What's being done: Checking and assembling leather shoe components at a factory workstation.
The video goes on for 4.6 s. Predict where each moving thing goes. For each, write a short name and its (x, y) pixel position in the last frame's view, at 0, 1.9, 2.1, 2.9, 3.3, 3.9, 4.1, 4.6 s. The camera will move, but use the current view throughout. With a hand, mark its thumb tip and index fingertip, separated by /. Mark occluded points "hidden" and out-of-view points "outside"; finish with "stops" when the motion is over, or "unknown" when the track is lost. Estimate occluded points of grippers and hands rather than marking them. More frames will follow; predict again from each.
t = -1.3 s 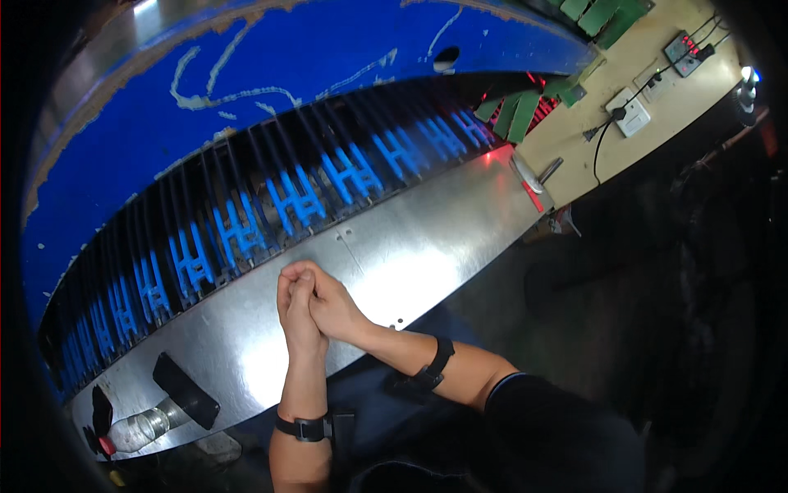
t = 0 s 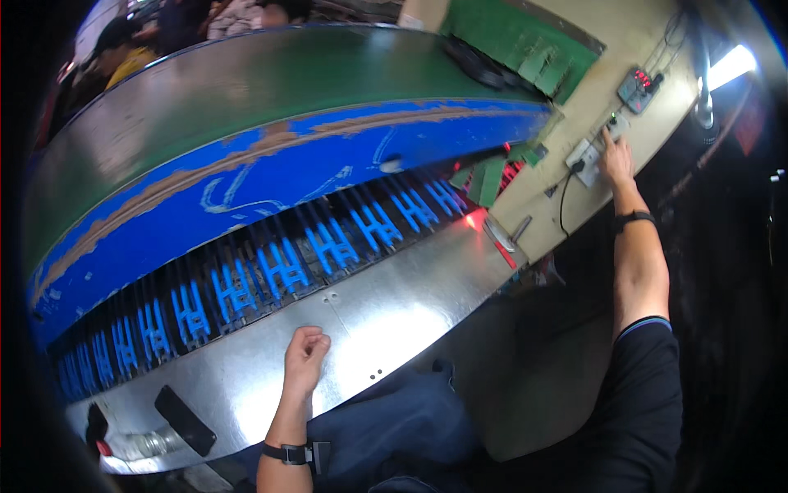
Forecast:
black leather shoe upper on a green last: hidden hidden (452, 196) (418, 271) (424, 281) (494, 447) (453, 483) (409, 455)
black rubber shoe sole: (473, 64) hidden hidden (473, 50) (495, 210) (331, 488) (314, 478) outside
left hand: (324, 338)/(320, 332) (339, 359)/(316, 332) (342, 354)/(322, 327) (490, 80)/(490, 58) (511, 319)/(530, 301) outside (248, 460)/(234, 446) outside/(271, 478)
right hand: (608, 155)/(606, 128) (438, 188)/(450, 180) (459, 215)/(466, 205) (451, 301)/(462, 282) (452, 307)/(462, 285) (490, 398)/(475, 375) (434, 452)/(414, 433) (422, 432)/(401, 442)

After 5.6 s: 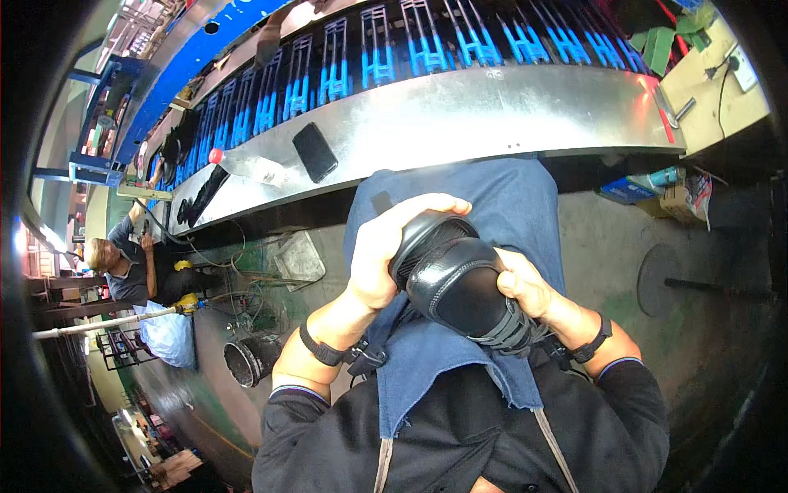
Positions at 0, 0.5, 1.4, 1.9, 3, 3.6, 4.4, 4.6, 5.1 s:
black leather shoe upper on a green last: (470, 293) (472, 288) (481, 289) (516, 261) (374, 250) (397, 285) (406, 267) (432, 256) (449, 227)
black rubber shoe sole: (425, 244) (432, 246) (447, 250) (480, 221) (403, 206) (416, 240) (419, 237) (465, 232) (460, 255)
left hand: (375, 220)/(448, 203) (394, 234)/(457, 209) (439, 283)/(445, 208) (496, 277)/(464, 185) (344, 217)/(367, 181) (387, 236)/(349, 162) (379, 212)/(381, 174) (398, 197)/(424, 184) (386, 203)/(414, 191)
right hand: (498, 276)/(459, 259) (501, 270)/(465, 261) (500, 274)/(468, 266) (543, 230)/(486, 228) (436, 267)/(441, 237) (398, 258)/(392, 185) (441, 289)/(437, 233) (499, 309)/(480, 275) (445, 206)/(448, 162)

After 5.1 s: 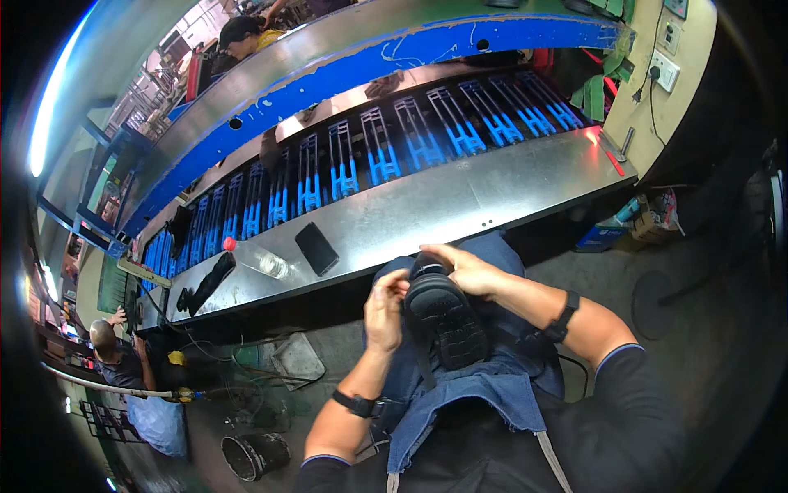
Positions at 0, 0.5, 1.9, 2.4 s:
black leather shoe upper on a green last: (433, 296) (439, 287) (440, 262) (454, 283)
black rubber shoe sole: (447, 318) (453, 312) (446, 284) (457, 305)
left hand: (379, 282)/(401, 271) (435, 303)/(435, 297) (436, 295)/(432, 271) (449, 297)/(465, 260)
right hand: (428, 278)/(426, 243) (454, 290)/(452, 289) (446, 287)/(433, 265) (473, 305)/(451, 288)

